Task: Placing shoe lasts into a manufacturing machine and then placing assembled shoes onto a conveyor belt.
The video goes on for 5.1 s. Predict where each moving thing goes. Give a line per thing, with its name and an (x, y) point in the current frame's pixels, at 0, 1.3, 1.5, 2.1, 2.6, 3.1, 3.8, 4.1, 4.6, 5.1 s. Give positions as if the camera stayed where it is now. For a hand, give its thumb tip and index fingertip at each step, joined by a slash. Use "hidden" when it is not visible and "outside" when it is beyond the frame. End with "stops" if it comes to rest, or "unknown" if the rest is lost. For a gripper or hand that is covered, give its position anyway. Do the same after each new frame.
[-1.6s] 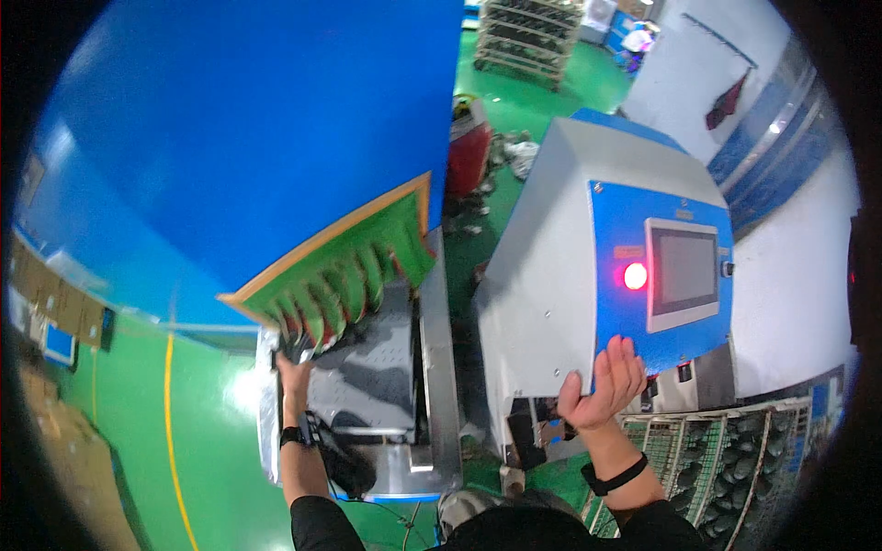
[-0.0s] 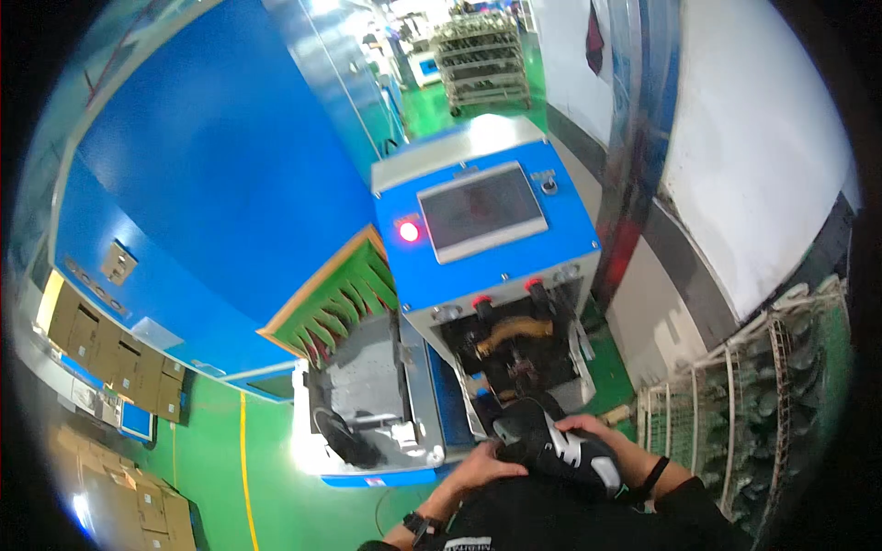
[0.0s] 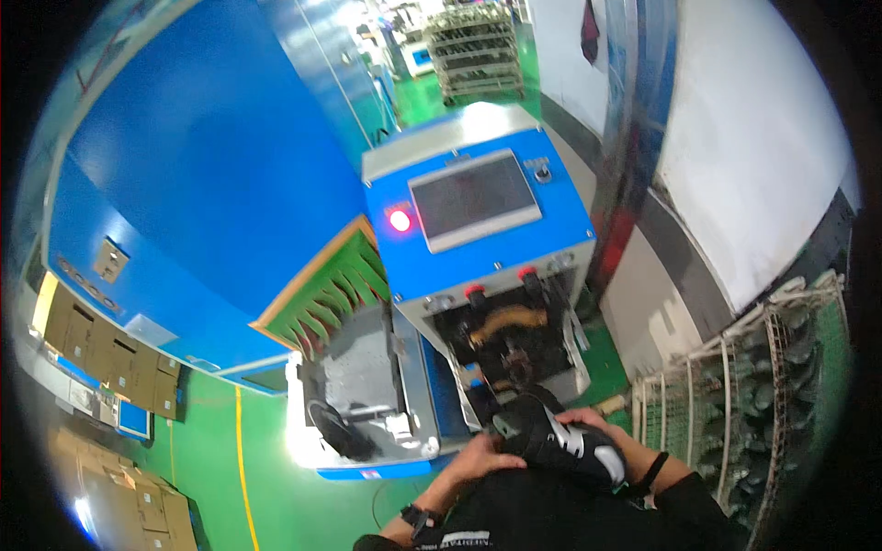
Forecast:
black sneaker with white trim: (561, 444) (557, 411) (553, 388) (542, 371) (553, 423) (554, 404) (535, 367) (530, 370) (550, 394) (515, 462)
green shoe last: hidden (529, 372) hidden hidden hidden hidden hidden hidden (526, 346) (528, 377)
left hand: (523, 457)/(517, 437) (517, 454)/(503, 469) (502, 421)/(503, 433) (496, 398)/(502, 401) (507, 422)/(514, 413) (519, 446)/(511, 433) (517, 400)/(520, 401) (490, 407)/(500, 413) (501, 401)/(523, 421) (498, 439)/(508, 445)
right hand: (561, 429)/(552, 435) (566, 404)/(568, 382) (553, 381)/(568, 337) (532, 364)/(531, 311) (563, 407)/(559, 396) (557, 396)/(568, 358) (522, 356)/(526, 309) (523, 352)/(534, 307) (542, 422)/(557, 388) (521, 407)/(527, 392)

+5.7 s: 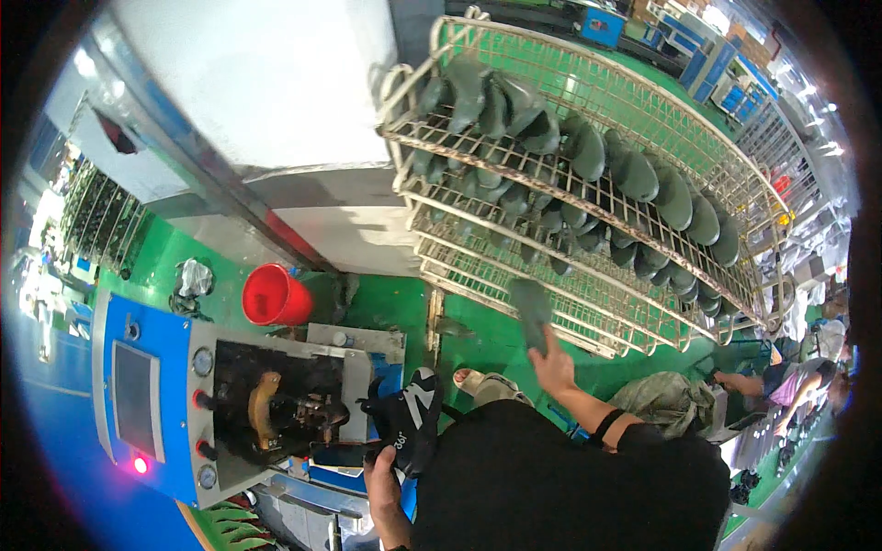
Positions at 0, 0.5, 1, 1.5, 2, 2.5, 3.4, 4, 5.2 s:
black sneaker with white trim: (407, 417) (432, 413) (380, 520) outside outside outside hidden hidden hidden
green shoe last: (532, 314) (592, 265) hidden hidden hidden hidden hidden hidden hidden
black sneaker with white trim: (247, 495) (247, 495) (247, 495) (247, 495) (247, 495) (247, 495) (260, 489) (280, 527) (373, 539)
left hand: (392, 451)/(386, 442) (415, 429)/(408, 429) (382, 532)/(381, 524) outside outside outside (261, 492)/(264, 491) (298, 538)/(301, 523) (289, 537)/(282, 547)
right hand: (532, 353)/(546, 326) (589, 269)/(590, 271) (479, 356)/(480, 355) (412, 370)/(411, 365) (386, 402)/(385, 397) (388, 402)/(387, 394) (224, 492)/(192, 469) stops

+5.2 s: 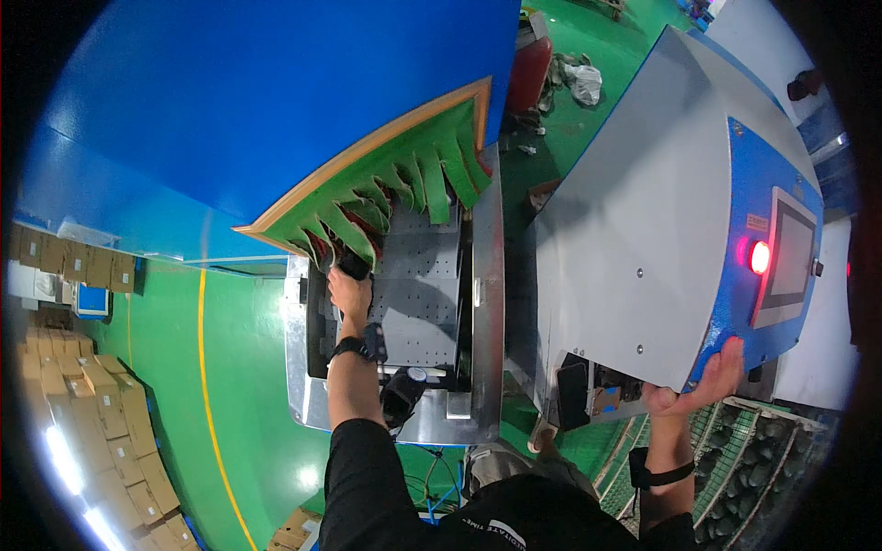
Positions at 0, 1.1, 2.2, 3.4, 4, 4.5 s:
black sneaker with white trim: (401, 399) (401, 399) (519, 521) outside hidden hidden
black sneaker with white trim: (350, 266) (365, 390) (539, 516) outside hidden hidden
left hand: (362, 279)/(338, 268) (385, 381)/(379, 376) outside/(531, 535) outside (495, 469)/(487, 467) (508, 467)/(503, 471)
right hand: (671, 392)/(716, 350) (670, 358)/(708, 317) outside/(551, 529) (579, 437)/(578, 434) (626, 428)/(624, 431) (637, 417)/(635, 409)

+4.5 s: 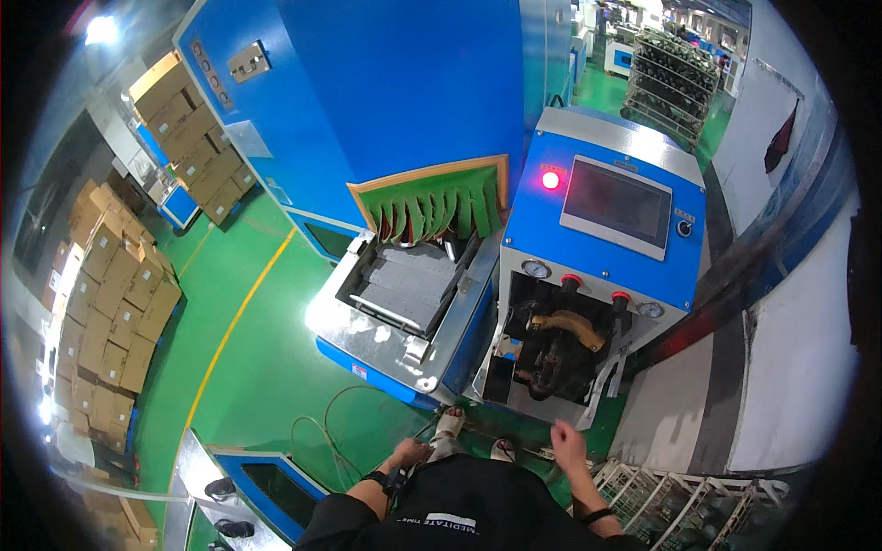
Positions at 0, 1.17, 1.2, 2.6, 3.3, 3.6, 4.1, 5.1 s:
black sneaker with white trim: (451, 248) (430, 246) (427, 245) (501, 401) (553, 440) (565, 396) (549, 367) (485, 464)
left hand: (429, 447)/(424, 454) (441, 268)/(415, 255) (440, 269)/(414, 255) (464, 408)/(451, 390) (496, 416)/(490, 417) (480, 408)/(477, 408) (469, 396)/(468, 398) (493, 410)/(496, 443)
right hand: (555, 428)/(557, 424) (498, 253)/(504, 234) (497, 253)/(503, 233) (473, 408)/(519, 350) (572, 435)/(586, 410) (569, 382)/(605, 352) (549, 353)/(583, 325) (486, 458)/(534, 439)

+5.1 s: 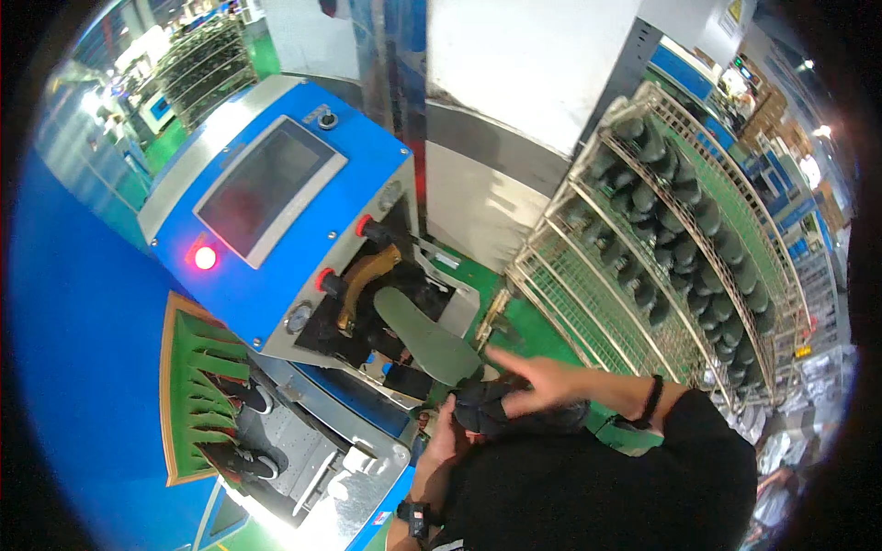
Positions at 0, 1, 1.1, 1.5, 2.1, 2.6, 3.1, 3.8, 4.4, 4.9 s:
black sneaker with white trim: (513, 409) (547, 379) (551, 375) (566, 362) (421, 459) (340, 512) (333, 520) stops
green shoe last: (427, 337) (660, 354) (662, 366) (666, 343) hidden hidden hidden hidden hidden hidden
black sneaker with white trim: (245, 461) (245, 461) (245, 461) (245, 461) (245, 461) (245, 461) (245, 454) (288, 451) (427, 392) (503, 337)
green shoe last: hidden hidden hidden hidden hidden hidden hidden hidden (379, 421) (453, 333)
left hand: (448, 391)/(485, 391) (572, 362)/(553, 364) (575, 371)/(551, 364) (587, 365)/(566, 348) (407, 517)/(388, 492) (366, 515)/(361, 521) (276, 445)/(264, 467) (308, 468)/(312, 453) (436, 425)/(389, 410) (520, 400)/(508, 426)
right hand: (508, 409)/(492, 354) (648, 373)/(667, 372) (654, 374)/(670, 377) (658, 349)/(667, 351) (530, 326)/(518, 312) (289, 330)/(266, 307) (304, 330)/(278, 309) (296, 360)/(274, 326) (419, 373)/(408, 375) (507, 319)/(482, 312)

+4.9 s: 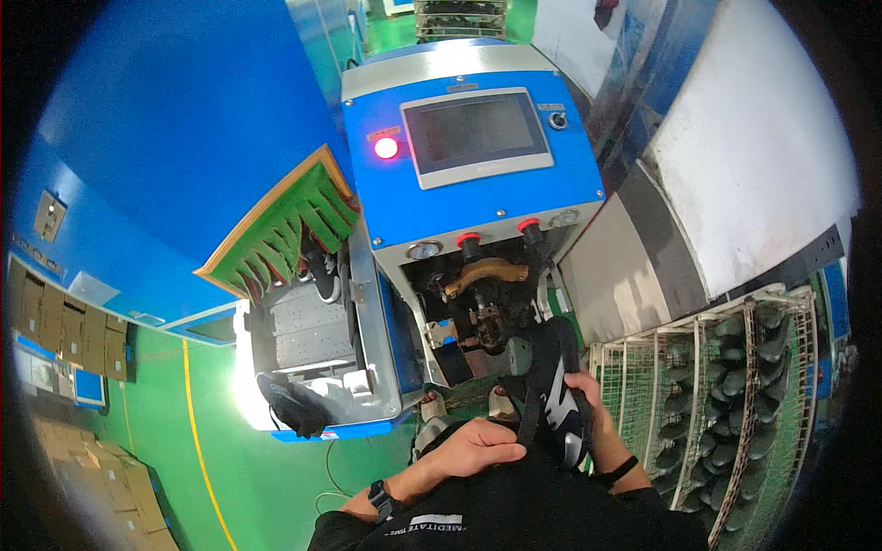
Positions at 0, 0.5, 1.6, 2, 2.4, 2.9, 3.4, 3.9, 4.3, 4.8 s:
black sneaker with white trim: (294, 405) (294, 405) (294, 405) (294, 405) (294, 405) (294, 405) (294, 405) (294, 405) (279, 416) outside
black sneaker with white trim: (554, 393) (526, 336) (516, 380) (488, 442) (467, 427) (538, 453) (526, 435) (356, 412) (299, 399) outside
green shoe last: (520, 355) hidden (504, 316) (502, 347) (532, 399) (623, 538) hidden hidden hidden hidden
left hand: (520, 450)/(493, 459) (462, 368)/(468, 374) (469, 366)/(497, 390) (465, 408)/(479, 417) (453, 415)/(454, 415) (533, 438)/(528, 433) (518, 443)/(506, 430) (354, 436)/(348, 426) (327, 431)/(318, 430) outside
right hand: (566, 382)/(553, 360) (514, 335)/(529, 278) (520, 408)/(535, 380) (509, 400)/(529, 374) (529, 446)/(548, 407) (612, 532)/(622, 542) (604, 524)/(614, 519) (538, 419)/(540, 404) (535, 398)/(533, 385) (507, 374)/(499, 365)

